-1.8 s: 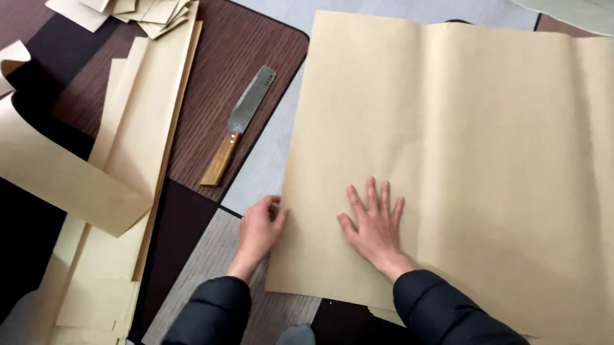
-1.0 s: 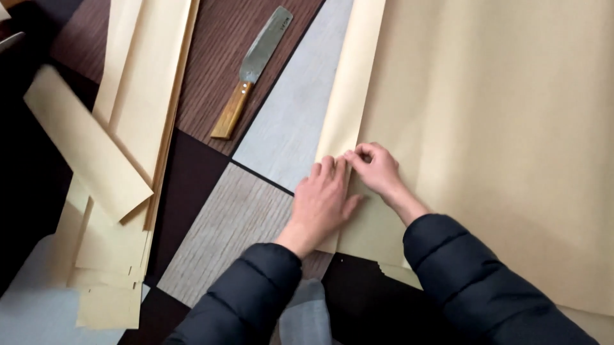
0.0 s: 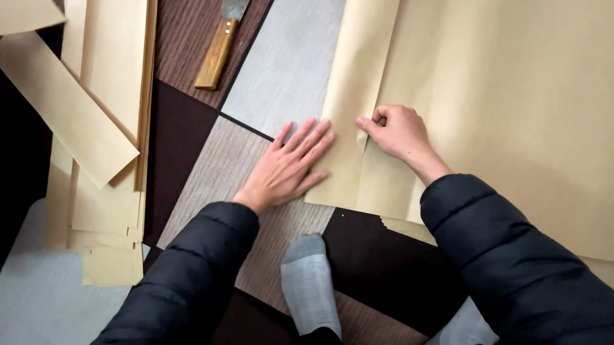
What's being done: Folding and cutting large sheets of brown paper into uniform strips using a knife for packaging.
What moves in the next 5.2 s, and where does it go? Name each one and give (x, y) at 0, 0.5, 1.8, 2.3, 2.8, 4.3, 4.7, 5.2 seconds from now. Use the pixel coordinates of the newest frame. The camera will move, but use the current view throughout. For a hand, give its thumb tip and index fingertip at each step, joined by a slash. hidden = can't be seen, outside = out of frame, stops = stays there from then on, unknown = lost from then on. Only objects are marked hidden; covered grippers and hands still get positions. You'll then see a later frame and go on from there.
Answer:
large brown paper sheet: (470, 115) (469, 121) (465, 122) (474, 103) (464, 90) (457, 91) (454, 90) (462, 73)
left hand: (327, 175)/(334, 132) (319, 184)/(327, 145) (318, 184)/(327, 146) (317, 183)/(325, 147) (317, 181)/(319, 150) (301, 196)/(317, 169) (298, 226)/(308, 203) (310, 160)/(316, 133)
right hand: (363, 123)/(374, 133) (363, 128)/(375, 136) (362, 129)/(372, 136) (359, 129)/(373, 138) (317, 166)/(306, 143) (324, 125)/(312, 103) stops

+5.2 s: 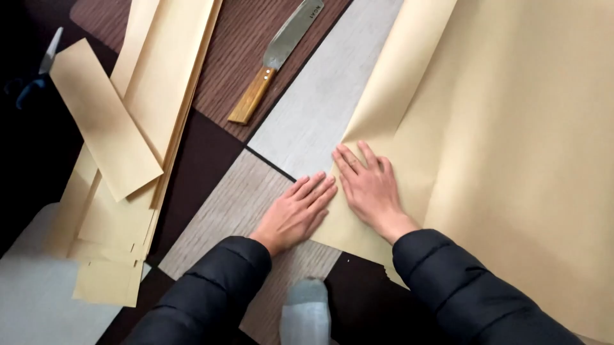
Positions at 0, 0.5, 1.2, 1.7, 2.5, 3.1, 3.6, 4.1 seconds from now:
large brown paper sheet: (485, 149) (473, 134) (472, 119) (467, 118) (487, 116) (484, 69) (483, 45) (481, 26)
left hand: (326, 210)/(336, 185) (322, 207)/(333, 181) (322, 205)/(329, 177) (322, 203)/(330, 176) (345, 130)/(355, 96) (343, 125)/(351, 94) stops
right hand: (342, 176)/(333, 152) (354, 128)/(346, 106) (345, 125)/(344, 100) (341, 127)/(346, 101) (354, 84)/(353, 58) (359, 55)/(361, 27) (368, 5)/outside outside

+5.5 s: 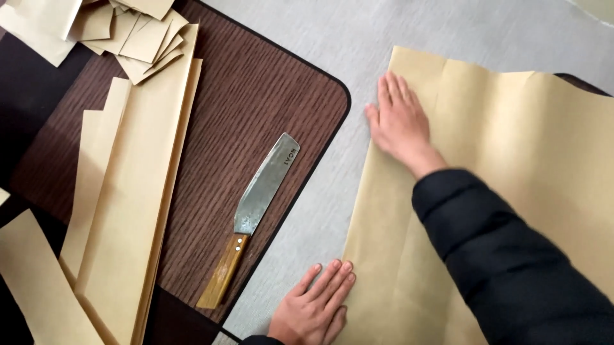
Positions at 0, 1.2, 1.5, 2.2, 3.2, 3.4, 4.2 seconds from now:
wooden-handled knife: (248, 219) (248, 219) (248, 219) (248, 219) (265, 237) (264, 331) outside
large brown paper sheet: (485, 211) (502, 272) (504, 296) (508, 295) (485, 304) stops
left hand: (345, 311)/(351, 274) (352, 311)/(364, 278) outside outside (261, 271)/(237, 245) outside/(238, 341) outside
right hand: (370, 106)/(385, 78) (358, 250)/(354, 221) (357, 247)/(356, 219) (374, 299)/(374, 263) (360, 294)/(368, 256) (359, 293)/(367, 254) (363, 300)/(370, 257)

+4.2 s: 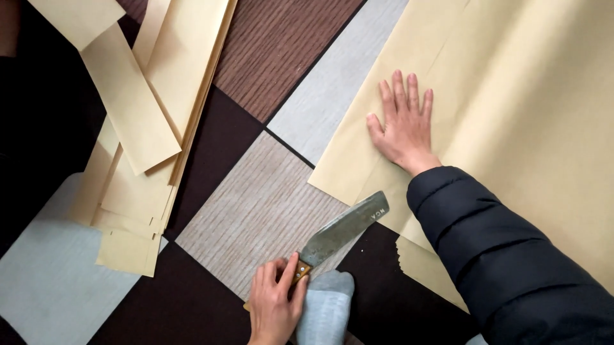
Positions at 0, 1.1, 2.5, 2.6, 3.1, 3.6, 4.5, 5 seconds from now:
wooden-handled knife: (319, 249) (307, 213) (288, 230) (288, 230) (298, 215) (295, 218) (300, 195) (301, 195)
left hand: (304, 279)/(296, 255) (305, 241)/(291, 222) (284, 261)/(270, 240) (284, 262)/(269, 240) (294, 243)/(280, 223) (290, 248)/(276, 226) (294, 223)/(281, 203) (294, 224)/(281, 202)
right hand: (372, 117)/(386, 80) (360, 124)/(380, 84) (360, 127)/(381, 86) (360, 128)/(381, 86) (360, 129)/(386, 87) (361, 131)/(390, 88) stops

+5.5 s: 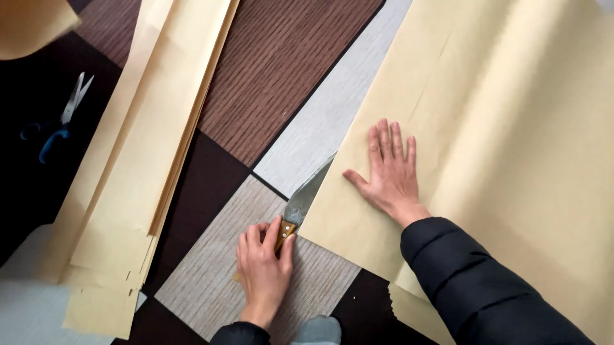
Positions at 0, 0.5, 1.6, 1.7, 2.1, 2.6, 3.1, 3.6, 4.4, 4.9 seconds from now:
wooden-handled knife: (296, 209) (310, 174) (318, 138) (318, 138) (318, 138) (317, 143) (318, 144) (327, 121) (343, 79) (356, 50)
left hand: (290, 239)/(278, 217) (301, 202)/(291, 181) (343, 191)/(341, 168) (343, 188)/(340, 165) (341, 182)/(339, 166) (303, 170)/(293, 148) (308, 171)/(295, 151) (317, 148)/(306, 126) (334, 103)/(324, 85) (346, 76)/(336, 56)
right hand: (346, 172)/(374, 126) (347, 170)/(378, 123) (362, 125)/(375, 110) (373, 97)/(388, 72) (387, 52)/(399, 24) (389, 50)/(406, 20) (388, 48)/(409, 18) (386, 49)/(410, 18) (384, 51)/(406, 18) (381, 54)/(406, 16)

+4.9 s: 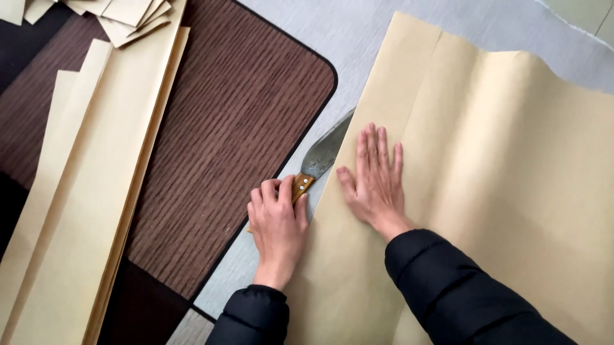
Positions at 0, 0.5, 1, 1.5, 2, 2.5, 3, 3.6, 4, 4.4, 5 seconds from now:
wooden-handled knife: (315, 163) (325, 126) (333, 93) (343, 70) (332, 67) (257, 204) (264, 219) stops
long brown paper strip: hidden hidden hidden hidden (360, 194) (360, 194) (360, 194) (340, 202) (236, 200) (115, 261) outside
left hand: (306, 198)/(293, 179) (315, 161)/(302, 143) (324, 127)/(310, 108) (333, 104)/(320, 85) (327, 103)/(312, 86) (257, 246)/(236, 230) outside/(265, 334) outside outside outside outside/(226, 342)
right hand: (340, 170)/(361, 132) (334, 169)/(356, 133) (328, 170)/(353, 132) (327, 170)/(353, 131) (330, 174)/(353, 134) (344, 178)/(357, 188) (363, 269)/(375, 243) (343, 320)/(362, 282) outside/(309, 307) outside/(281, 337) (378, 334)/(391, 298)

